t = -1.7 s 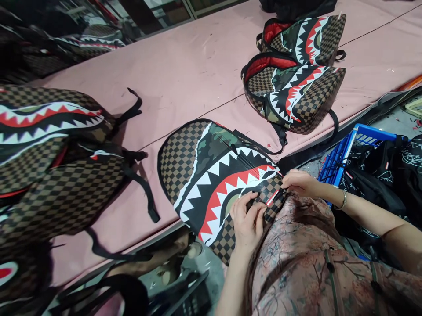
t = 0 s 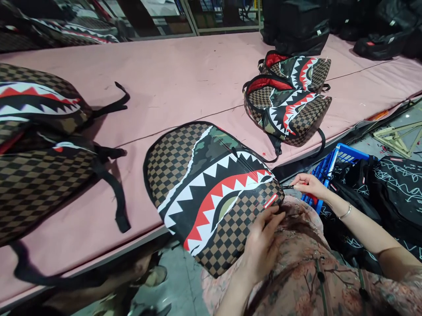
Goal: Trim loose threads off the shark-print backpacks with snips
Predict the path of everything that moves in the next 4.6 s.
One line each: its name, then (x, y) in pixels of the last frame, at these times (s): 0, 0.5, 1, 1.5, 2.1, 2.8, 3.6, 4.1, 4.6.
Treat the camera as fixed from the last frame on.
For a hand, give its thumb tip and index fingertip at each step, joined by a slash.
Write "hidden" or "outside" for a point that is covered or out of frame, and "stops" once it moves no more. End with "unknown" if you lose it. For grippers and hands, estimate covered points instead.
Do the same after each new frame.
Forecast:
shark-print checkered backpack: (212, 193) (210, 192) (211, 193) (211, 194) (207, 197) (206, 204) (218, 193) stops
red-handled thread snips: (294, 185) (290, 180) (288, 178) (285, 179) (276, 187) (286, 181) (250, 148) stops
left hand: (278, 233)/(285, 222) (262, 219)/(264, 217) (258, 217)/(259, 217) (256, 212)/(255, 213) (246, 219)/(248, 221) (266, 217)/(275, 211) (236, 141)/(235, 141) (235, 139)/(232, 142) (227, 135)/(228, 141)
right hand: (293, 189)/(292, 188) (289, 186)/(287, 184) (286, 185)/(285, 183) (283, 188)/(282, 185) (274, 198)/(274, 195) (278, 168)/(276, 168) (251, 148)/(250, 148) (248, 150)/(247, 149) (248, 148)/(246, 149)

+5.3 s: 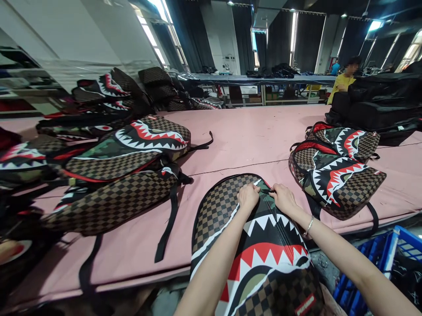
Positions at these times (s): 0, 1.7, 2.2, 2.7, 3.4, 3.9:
shark-print checkered backpack: (254, 255) (278, 260) (271, 240) (269, 249) (279, 253) (279, 251)
red-handled thread snips: hidden hidden hidden (272, 315) outside outside
right hand: (272, 193)/(272, 192) (325, 244)/(313, 218) outside outside/(267, 309) (232, 311)/(238, 312) outside

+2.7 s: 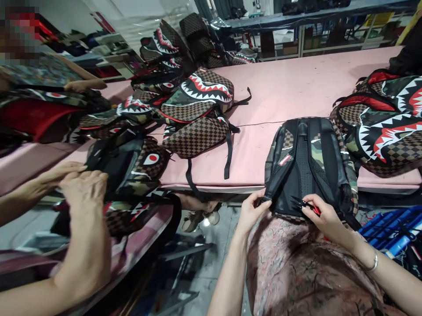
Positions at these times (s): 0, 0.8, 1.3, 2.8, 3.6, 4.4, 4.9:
shark-print checkered backpack: (309, 171) (318, 174) (318, 172) (284, 193) (312, 175) stops
red-handled thread snips: (309, 207) (298, 204) (290, 209) (291, 189) (296, 194) (294, 185) (280, 198)
left hand: (271, 203)/(269, 195) (277, 208)/(276, 209) (276, 207)/(275, 208) (283, 215)/(272, 200) (276, 219)/(265, 211) (268, 207)/(268, 200) (268, 208)/(266, 205)
right hand: (306, 208)/(304, 204) (283, 197)/(285, 200) (293, 214)/(291, 208) (276, 195)/(283, 192) (283, 185)/(282, 186) (287, 189)/(283, 181) (284, 201)/(277, 196)

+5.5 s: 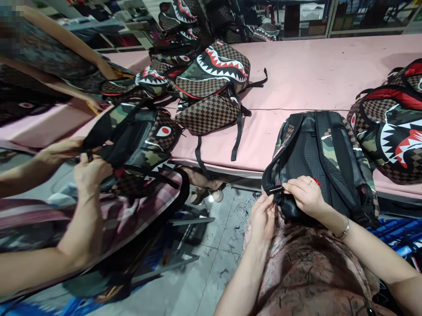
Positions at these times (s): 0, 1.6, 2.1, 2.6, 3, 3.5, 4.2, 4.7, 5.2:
shark-print checkered backpack: (320, 170) (282, 180) (294, 176) (312, 181) (321, 179) (328, 177) (319, 182) (283, 186) (300, 181)
red-handled thread snips: (282, 188) hidden (301, 205) (304, 214) (310, 195) (286, 203) (305, 202) hidden hidden
left hand: (275, 196)/(275, 191) (287, 212)/(275, 189) (270, 211)/(267, 199) outside/(102, 315) (239, 212)/(249, 209) (271, 213)/(270, 200) (269, 209)/(276, 214) (292, 234)/(290, 214) (285, 219)/(289, 209)
right hand: (288, 191)/(282, 188) (285, 199)/(286, 190) (290, 189)/(288, 182) (289, 195)/(285, 193) (305, 201)/(304, 193) (289, 204)/(282, 202) (296, 205)/(294, 196) unknown

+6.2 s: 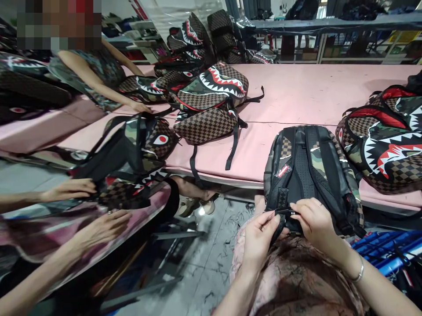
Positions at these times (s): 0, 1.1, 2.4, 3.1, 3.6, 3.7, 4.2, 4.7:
red-handled thread snips: (290, 212) (348, 197) (325, 178) (335, 224) (334, 220) (343, 211) (350, 201) (351, 203)
left hand: (282, 217)/(282, 215) (241, 201)/(222, 187) (308, 175)/(309, 179) (323, 220)/(319, 213) (318, 213)/(320, 217) (318, 213)/(319, 217) (325, 214)/(323, 219) (317, 203)/(320, 207)
right hand: (295, 213)/(290, 210) (338, 201)/(337, 190) (325, 179)/(325, 180) (326, 228)/(323, 221) (326, 224)/(325, 215) (338, 219)/(336, 208) (352, 211)/(345, 211) (350, 210)/(347, 209)

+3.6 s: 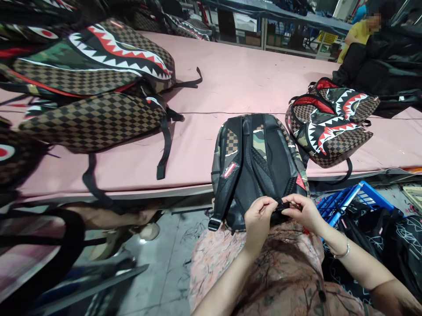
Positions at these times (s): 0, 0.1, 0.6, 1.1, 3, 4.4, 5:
shark-print checkered backpack: (259, 173) (260, 173) (260, 172) (261, 172) (248, 187) (250, 173) (250, 182)
red-handled thread snips: (289, 205) (295, 195) (299, 185) (300, 186) hidden (275, 188) (277, 193)
left hand: (274, 203)/(276, 207) (273, 204)/(275, 207) (280, 202)/(279, 208) (269, 194)/(274, 197) (245, 179)/(254, 185) (256, 181)/(257, 189) (249, 182)/(253, 191)
right hand: (282, 211)/(281, 202) (291, 203)/(289, 193) (301, 193)/(296, 195) (299, 193)/(298, 192) unknown

